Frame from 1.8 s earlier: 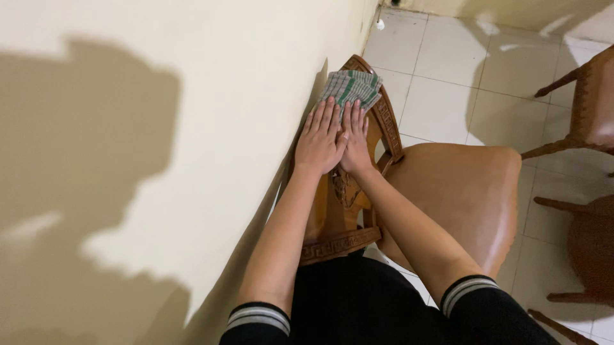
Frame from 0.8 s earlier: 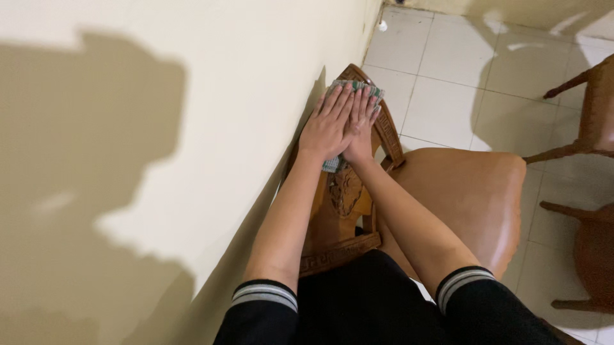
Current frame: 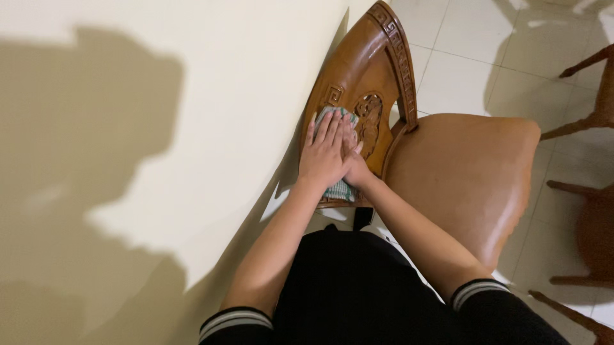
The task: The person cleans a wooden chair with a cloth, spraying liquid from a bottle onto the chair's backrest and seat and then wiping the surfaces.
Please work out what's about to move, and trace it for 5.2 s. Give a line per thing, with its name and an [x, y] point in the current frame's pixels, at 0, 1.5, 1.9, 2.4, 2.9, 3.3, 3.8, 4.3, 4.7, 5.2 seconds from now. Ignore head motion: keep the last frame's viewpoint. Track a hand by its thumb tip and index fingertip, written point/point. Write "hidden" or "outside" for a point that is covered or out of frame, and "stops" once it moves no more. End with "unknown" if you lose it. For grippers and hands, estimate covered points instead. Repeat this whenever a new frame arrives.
grey and green striped cloth: [338, 144] [355, 131] [365, 103] [373, 85] [368, 98] [355, 123] [356, 167] [389, 86] [396, 73] [394, 65]
left hand: [355, 150]/[343, 116] [348, 162]/[351, 137] [350, 129]/[360, 104] [363, 107]/[365, 82] [351, 127]/[367, 97] [348, 153]/[358, 126] [358, 124]/[353, 115] [376, 103]/[393, 75] [385, 84]/[403, 58] [380, 87]/[402, 64]
right hand: [330, 152]/[340, 123] [350, 154]/[353, 136] [353, 128]/[361, 111] [377, 99]/[376, 86] [360, 120]/[360, 104] [365, 145]/[356, 132] [367, 126]/[371, 116] [380, 110]/[404, 86] [393, 90]/[408, 71] [390, 84]/[395, 72]

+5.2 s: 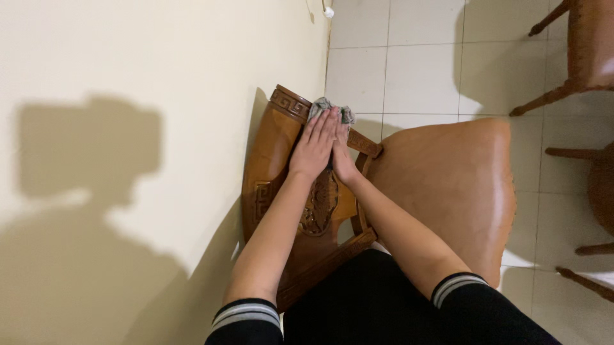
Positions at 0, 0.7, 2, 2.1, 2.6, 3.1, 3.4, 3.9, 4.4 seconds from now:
grey and green striped cloth: [331, 115] [357, 114] [383, 133] [383, 134] [379, 129] [359, 123] [338, 122] [321, 149] [330, 152]
left hand: [324, 144]/[338, 117] [346, 142]/[361, 115] [373, 152]/[386, 135] [370, 152]/[386, 136] [368, 149]/[385, 131] [341, 157]/[365, 132] [318, 165]/[329, 133] [299, 191]/[316, 157] [322, 184]/[328, 156]
right hand: [334, 135]/[337, 116] [358, 127]/[362, 115] [385, 140]/[384, 134] [386, 141]/[385, 135] [379, 141]/[379, 133] [357, 139]/[363, 124] [335, 141]/[344, 119] [317, 168]/[321, 148] [325, 172]/[329, 153]

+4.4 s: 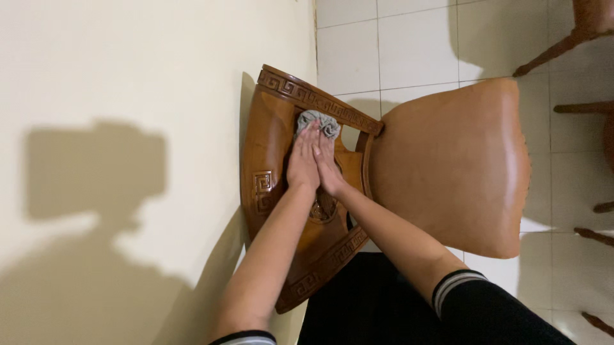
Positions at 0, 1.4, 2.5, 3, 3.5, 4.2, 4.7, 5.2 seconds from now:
grey and green striped cloth: [319, 127] [359, 155] [323, 160] [308, 167] [315, 167] [350, 178] [357, 175] [355, 178]
left hand: [314, 162]/[317, 131] [355, 183]/[361, 163] [318, 208]/[328, 170] [316, 207]/[317, 177] [323, 205]/[321, 174] [344, 209]/[357, 183] [358, 203]/[363, 182] [358, 208]/[363, 187]
right hand: [315, 147]/[319, 129] [357, 167]/[361, 157] [325, 179]/[321, 168] [317, 189]/[311, 171] [324, 187]/[319, 174] [360, 191]/[355, 184] [365, 190]/[360, 184] [366, 191]/[357, 187]

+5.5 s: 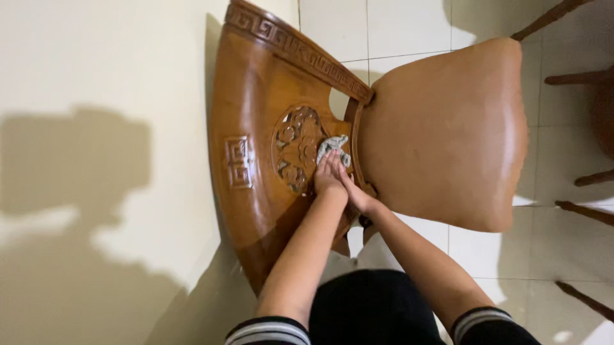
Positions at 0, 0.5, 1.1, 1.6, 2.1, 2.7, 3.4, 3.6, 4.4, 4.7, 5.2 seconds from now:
grey and green striped cloth: [333, 150] [308, 164] [292, 173] [301, 175] [308, 178] [307, 199] [327, 185] [336, 181] [353, 173] [352, 175] [348, 154]
left hand: [341, 185]/[340, 165] [321, 213]/[319, 179] [306, 217]/[301, 186] [319, 231]/[306, 198] [318, 213]/[319, 211] [329, 222]/[322, 207] [346, 214]/[335, 192] [351, 212]/[344, 187] [362, 206]/[361, 182] [366, 193]/[359, 180] [352, 172]/[349, 157]
right hand: [342, 168]/[331, 161] [322, 189]/[309, 180] [307, 203]/[300, 182] [323, 195]/[312, 182] [331, 191]/[326, 174] [330, 229]/[331, 205] [338, 228]/[341, 205] [349, 217]/[349, 197] [358, 205]/[363, 186] [362, 206]/[367, 190] [359, 185]/[360, 170]

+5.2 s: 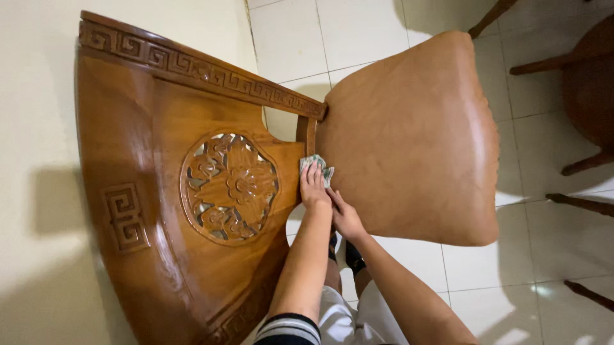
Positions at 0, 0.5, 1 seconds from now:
grey and green striped cloth: [316, 170] [317, 128] [317, 123]
left hand: [324, 189]/[319, 172] [325, 153]/[323, 131] [323, 148]/[323, 126]
right hand: [330, 206]/[330, 188] [313, 172]/[324, 157] [308, 168]/[317, 151]

